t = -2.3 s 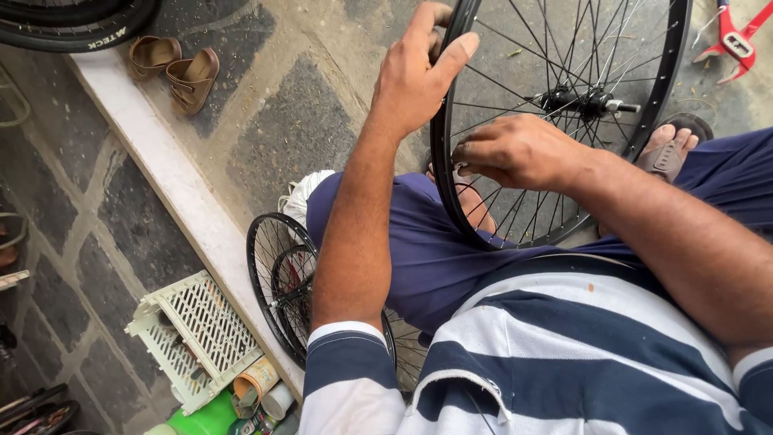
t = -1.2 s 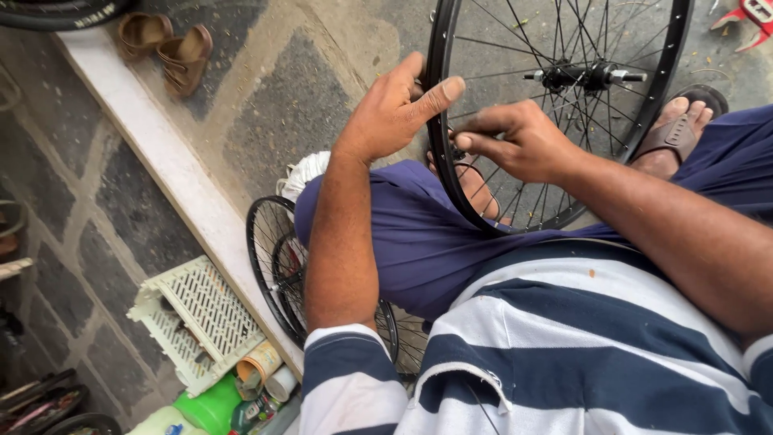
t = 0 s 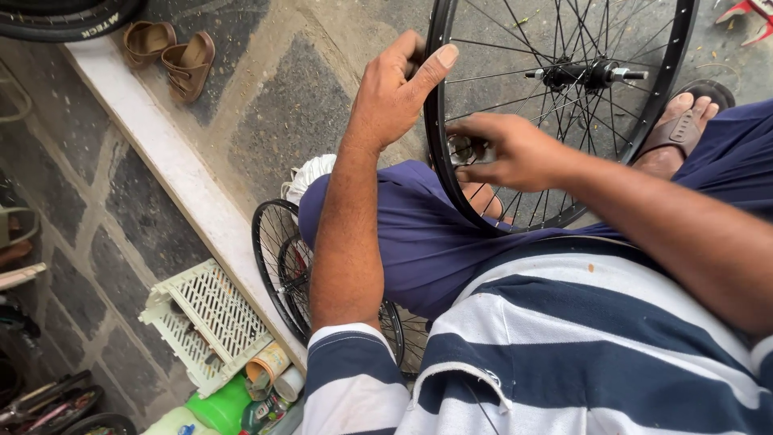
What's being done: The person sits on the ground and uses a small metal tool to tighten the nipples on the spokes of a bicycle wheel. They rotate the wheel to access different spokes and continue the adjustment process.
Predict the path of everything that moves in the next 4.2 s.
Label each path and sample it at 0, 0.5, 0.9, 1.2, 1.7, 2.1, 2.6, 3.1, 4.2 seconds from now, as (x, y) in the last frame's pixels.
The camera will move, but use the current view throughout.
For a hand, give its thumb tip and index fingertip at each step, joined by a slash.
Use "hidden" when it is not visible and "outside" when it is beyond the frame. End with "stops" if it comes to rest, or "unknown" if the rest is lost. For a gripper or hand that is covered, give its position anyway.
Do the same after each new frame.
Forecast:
small round metal spoke wrench: (463, 150) (457, 153) (455, 152) (455, 150) (456, 155) (454, 158) (474, 113) (454, 113) (449, 114)
left hand: (450, 53)/(431, 73) (444, 47)/(425, 83) (444, 45)/(426, 79) (441, 43)/(423, 80) (445, 46)/(424, 78) (444, 40)/(434, 63) (448, 47)/(428, 46) (429, 40)/(427, 66) (445, 68)/(422, 70)
right hand: (458, 172)/(452, 140) (465, 167)/(462, 146) (465, 165)/(463, 146) (466, 163)/(452, 141) (459, 165)/(441, 137) (459, 169)/(458, 147) (473, 141)/(484, 124) (462, 114)/(450, 103) (448, 142)/(440, 105)

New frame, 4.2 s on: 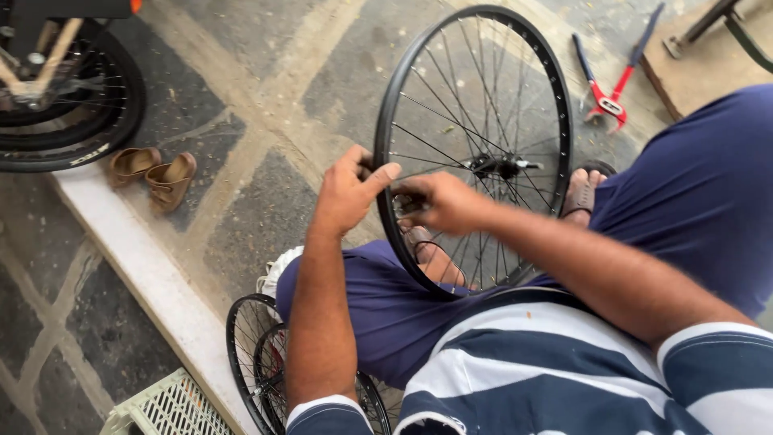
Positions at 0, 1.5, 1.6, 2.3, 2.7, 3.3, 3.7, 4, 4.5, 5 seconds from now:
black spoked bicycle wheel: (486, 162) (454, 183) (466, 179) (474, 170) (478, 174) (454, 168) (471, 176) (470, 171) (466, 164) (454, 176)
small round metal spoke wrench: (403, 201) hidden hidden hidden (501, 182) (474, 164) (478, 176) (482, 187) (488, 202) (495, 213)
left hand: (395, 168)/(378, 170) (463, 258)/(420, 193) (469, 254)/(426, 190) (481, 244)/(440, 184) (495, 247)/(478, 230) (468, 235)/(436, 200) (479, 271)/(451, 239) (482, 272)/(452, 244) (480, 269)/(451, 246) (415, 216)/(441, 182)
right hand: (405, 222)/(396, 194) (463, 198)/(444, 183) (468, 198)/(447, 183) (486, 180)/(467, 169) (508, 181)/(494, 163) (477, 183)/(471, 165) (488, 195)/(477, 180) (486, 191)/(462, 183) (455, 205)/(461, 189) (466, 205)/(465, 195)

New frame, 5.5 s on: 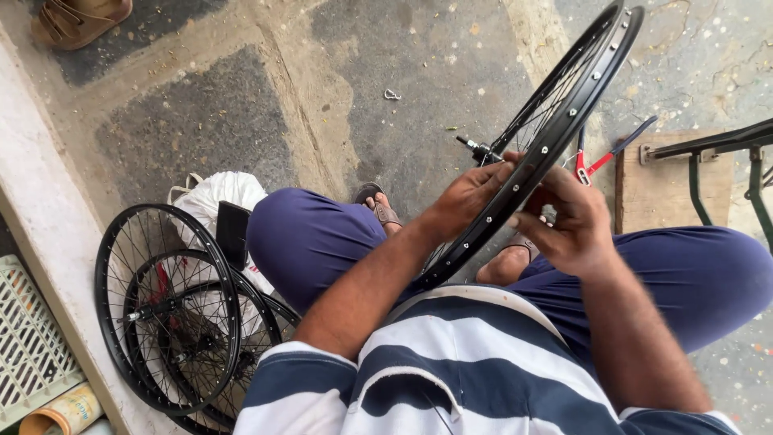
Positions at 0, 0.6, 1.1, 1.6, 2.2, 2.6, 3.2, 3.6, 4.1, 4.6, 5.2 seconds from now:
black spoked bicycle wheel: (522, 157) (528, 157) (532, 155) (545, 160) (540, 154) (551, 145) (539, 149) stops
small round metal spoke wrench: (545, 217) (543, 203) (549, 211) (553, 201) (593, 141) (619, 102) (544, 177) (554, 173) hidden hidden (558, 171)
left hand: (505, 171)/(530, 182) (507, 175)/(531, 179) (503, 176)/(533, 182) (475, 245)/(484, 188) (509, 228)/(514, 176) (518, 229)/(534, 144) (513, 225)/(502, 126) (523, 229)/(498, 132) stops
right hand: (515, 208)/(518, 162) (514, 201)/(520, 165) (517, 209)/(527, 167) (511, 205)/(532, 166) (567, 141)/(569, 115) (580, 132)/(591, 126) (563, 143)/(534, 136) (520, 144)/(543, 154) (531, 174)/(528, 138) (501, 157)/(505, 136) (518, 165)/(536, 147)

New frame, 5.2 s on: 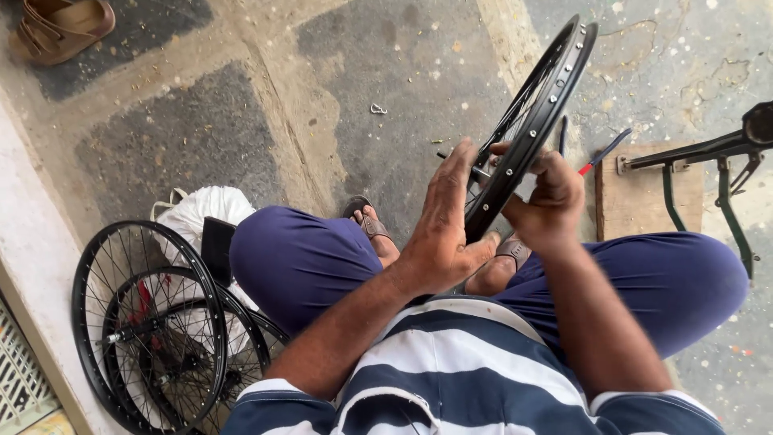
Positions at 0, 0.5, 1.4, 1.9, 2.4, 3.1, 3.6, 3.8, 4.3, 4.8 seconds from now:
small round metal spoke wrench: (527, 184) (532, 182) hidden hidden (543, 144) (513, 193) (496, 175) (510, 206) (520, 191) (489, 175)
left hand: (494, 240)/(466, 148) (494, 239)/(469, 146) (492, 238)/(465, 146) (491, 240)/(464, 149) (475, 244)/(476, 180) (502, 247)/(459, 153) (511, 251)/(465, 155) (507, 247)/(466, 154) (505, 248)/(463, 153) (501, 247)/(456, 154)
right hand: (490, 179)/(506, 161) (496, 192)/(514, 165) (498, 191)/(493, 160) (507, 172)/(497, 159) (535, 161)/(538, 149) (478, 178)/(497, 167) (477, 179)/(477, 166) (506, 208)/(496, 163) (480, 173)/(507, 165) (477, 187)/(483, 169)

